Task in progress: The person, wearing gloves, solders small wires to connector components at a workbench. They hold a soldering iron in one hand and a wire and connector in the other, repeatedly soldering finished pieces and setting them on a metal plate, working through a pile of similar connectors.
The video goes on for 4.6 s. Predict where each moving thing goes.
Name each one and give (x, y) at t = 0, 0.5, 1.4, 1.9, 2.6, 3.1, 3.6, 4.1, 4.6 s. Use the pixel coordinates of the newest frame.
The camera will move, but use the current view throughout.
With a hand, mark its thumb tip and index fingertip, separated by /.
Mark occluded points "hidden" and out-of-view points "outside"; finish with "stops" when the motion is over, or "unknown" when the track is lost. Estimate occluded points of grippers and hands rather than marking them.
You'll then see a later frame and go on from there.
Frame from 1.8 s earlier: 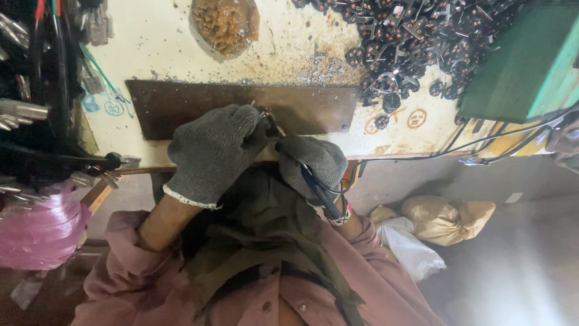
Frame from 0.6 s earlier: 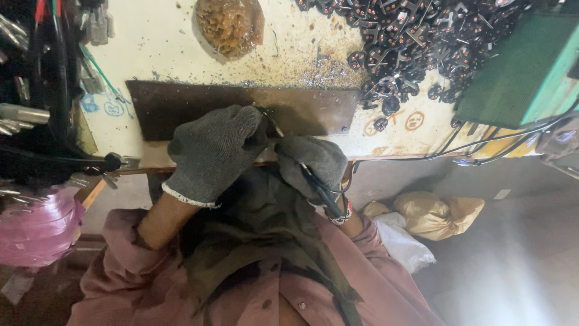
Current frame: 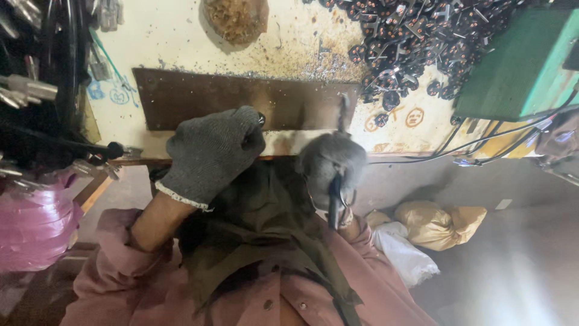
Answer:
soldering iron: (337, 168) (281, 166) (310, 155) (312, 150) (319, 154) (330, 150) (304, 154) (310, 148) (305, 151)
black cable with red and green wires: (252, 131) (248, 129) (258, 131) (261, 128) (262, 128) (204, 5) (259, 124) stops
left hand: (255, 130)/(253, 125) (260, 123)/(245, 120) (254, 137)/(252, 133) (258, 146)/(256, 134) (261, 136)/(257, 127) (205, 39)/(200, 25) (249, 134)/(250, 122) (257, 127)/(255, 118) (259, 133)/(254, 120)
right hand: (307, 155)/(323, 139) (264, 153)/(271, 140) (276, 142)/(285, 125) (284, 133)/(294, 116) (297, 140)/(307, 118) (297, 126)/(299, 115) (267, 133)/(278, 117) (278, 125)/(288, 113) (270, 133)/(282, 109)

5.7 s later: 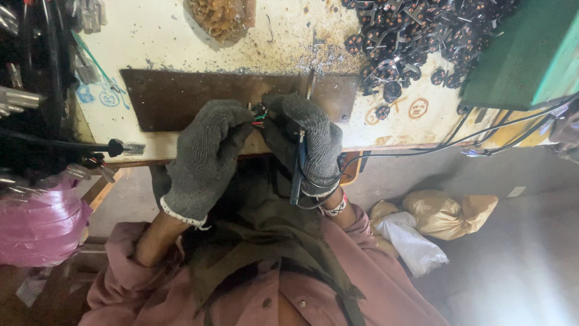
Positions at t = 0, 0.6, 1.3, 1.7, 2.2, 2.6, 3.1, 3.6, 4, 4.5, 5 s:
soldering iron: (301, 142) (301, 140) (299, 140) (299, 140) (321, 165) (308, 166) (324, 162) (333, 157) (313, 145) (307, 137) (304, 140)
black cable with red and green wires: (255, 121) (254, 117) (255, 119) (255, 118) (255, 115) (255, 116) (255, 114) (256, 115) (257, 116) (259, 117) (272, 138)
left hand: (247, 127)/(244, 118) (239, 134)/(244, 114) (239, 139)/(246, 117) (239, 139)/(248, 117) (241, 137)/(251, 116) (242, 139)/(250, 115) (244, 140)/(250, 115) (247, 135)/(249, 116) (250, 132)/(252, 113) (251, 128)/(253, 115) (273, 141)/(275, 126)
right hand: (265, 127)/(282, 107) (262, 125)/(272, 103) (262, 126)/(272, 104) (263, 127)/(272, 105) (291, 142)/(293, 127) (285, 154)/(290, 140) (298, 144)/(300, 138) (308, 134)/(308, 131) (278, 125)/(286, 107) (269, 119)/(281, 101) (267, 135)/(286, 105)

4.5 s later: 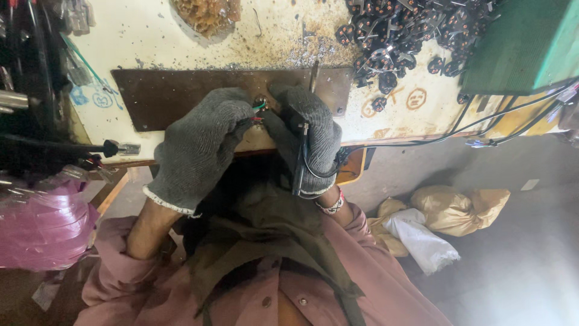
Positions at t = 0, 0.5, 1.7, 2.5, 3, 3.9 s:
soldering iron: (305, 132) (301, 135) (308, 163) (310, 159) (306, 163) (306, 162)
black cable with red and green wires: (255, 113) (268, 134) (260, 112) (257, 119) stops
left hand: (247, 124)/(248, 111) (269, 136)/(269, 121) (256, 114)/(251, 111) (259, 106)/(254, 110) (261, 107)/(253, 112) (262, 110)/(254, 110)
right hand: (266, 116)/(277, 97) (264, 132)/(282, 100) (285, 150)/(290, 135) (287, 148)/(290, 131) (277, 152)/(285, 137) (286, 149)/(293, 136)

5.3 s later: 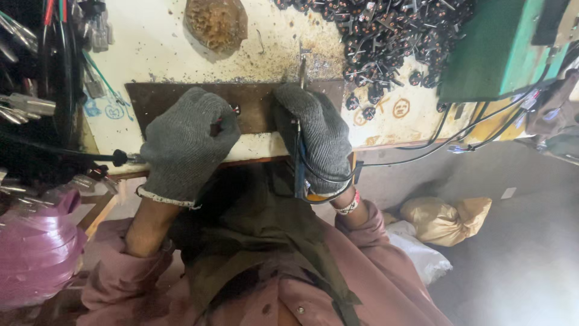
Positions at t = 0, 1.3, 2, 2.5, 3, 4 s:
soldering iron: (299, 131) (281, 155) (335, 139) (325, 139) (295, 161) (319, 165)
black cable with red and green wires: (218, 127) (246, 124) hidden hidden hidden hidden
black cable with red and green wires: hidden hidden hidden hidden (248, 152) (257, 170)
left hand: (226, 115)/(224, 119) (241, 140)/(233, 130) (181, 118)/(155, 78) outside (245, 164)/(243, 152) (243, 172)/(250, 160)
right hand: (282, 117)/(288, 97) (269, 144)/(260, 129) (323, 114)/(317, 112) (299, 111)/(293, 107) (260, 158)/(256, 142) (266, 162)/(281, 129)

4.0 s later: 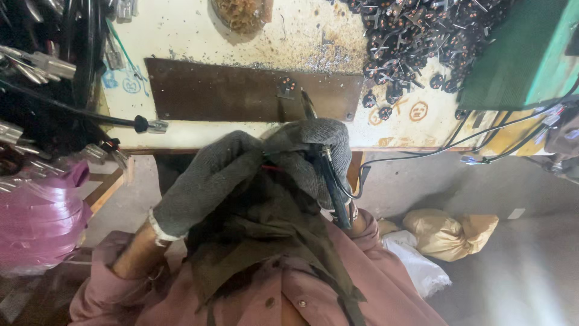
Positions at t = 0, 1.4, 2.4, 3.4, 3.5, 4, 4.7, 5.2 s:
soldering iron: (327, 161) (308, 129) (307, 161) (310, 158) (305, 159) (310, 156) (321, 129) (280, 157)
round black connector with metal tab: (286, 88) (273, 103) (266, 97) stops
black cable with red and green wires: (264, 161) (247, 114) (258, 118) (257, 119) (258, 119) (256, 118) (254, 120) (246, 119)
left hand: (250, 161)/(259, 150) (247, 110)/(241, 104) (265, 111)/(255, 112) (266, 116)/(259, 112) (266, 114)/(258, 114) (267, 113)/(259, 109) (263, 116)/(257, 111) (261, 107)/(250, 111)
right hand: (273, 154)/(291, 122) (278, 110)/(290, 95) (285, 146)/(294, 135) (284, 149)/(289, 134) (288, 147)/(294, 136) (285, 144)/(291, 130) (311, 110)/(317, 102) (265, 144)/(270, 132)

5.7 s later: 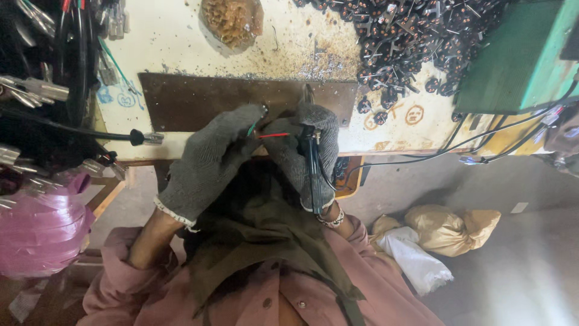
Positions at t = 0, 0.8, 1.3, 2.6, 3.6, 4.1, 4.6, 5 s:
soldering iron: (312, 152) (311, 148) (313, 149) (323, 155) (324, 148) (323, 151) (335, 157) (330, 154)
round black connector with metal tab: (262, 110) (255, 110) (259, 112) (266, 114) (263, 110) (269, 117) (282, 114) hidden
black cable with red and green wires: (254, 134) (258, 127) (259, 129) (267, 133) (256, 129) (269, 134) (281, 125) (215, 10)
left hand: (254, 141)/(252, 119) (253, 137)/(251, 129) (256, 138)/(255, 130) (265, 142)/(260, 132) (260, 134)/(256, 128) (264, 143)/(263, 134) (277, 136)/(276, 134) (207, 35)/(200, 35)
right hand: (290, 150)/(294, 129) (274, 139)/(276, 123) (265, 143)/(272, 131) (284, 143)/(283, 132) (285, 133)/(298, 115) (278, 138)/(285, 129) (290, 134)/(320, 121) (296, 125)/(298, 117)

